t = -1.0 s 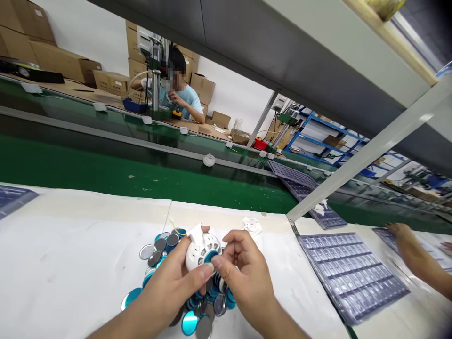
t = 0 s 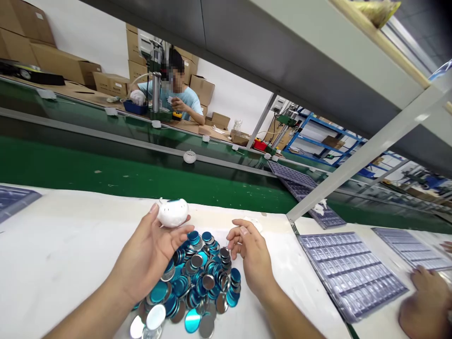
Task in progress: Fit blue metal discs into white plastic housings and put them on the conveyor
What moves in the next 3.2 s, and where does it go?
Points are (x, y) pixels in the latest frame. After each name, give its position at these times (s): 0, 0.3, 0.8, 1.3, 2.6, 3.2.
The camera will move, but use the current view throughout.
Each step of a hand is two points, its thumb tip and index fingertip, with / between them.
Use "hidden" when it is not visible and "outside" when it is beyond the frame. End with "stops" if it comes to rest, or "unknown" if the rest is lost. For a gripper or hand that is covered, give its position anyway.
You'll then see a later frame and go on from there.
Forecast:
white round plastic housing with blue disc: (173, 213) (170, 185) stops
left hand: (165, 207)/(181, 205) (166, 212)/(176, 209) (191, 228)/(195, 235) (204, 259)/(201, 229) (195, 239)/(200, 230) (203, 266)/(204, 239)
right hand: (240, 226)/(232, 225) (232, 233)/(228, 232) (227, 238)/(221, 241) (207, 269)/(205, 236) (220, 247)/(215, 251) (220, 247)/(220, 251)

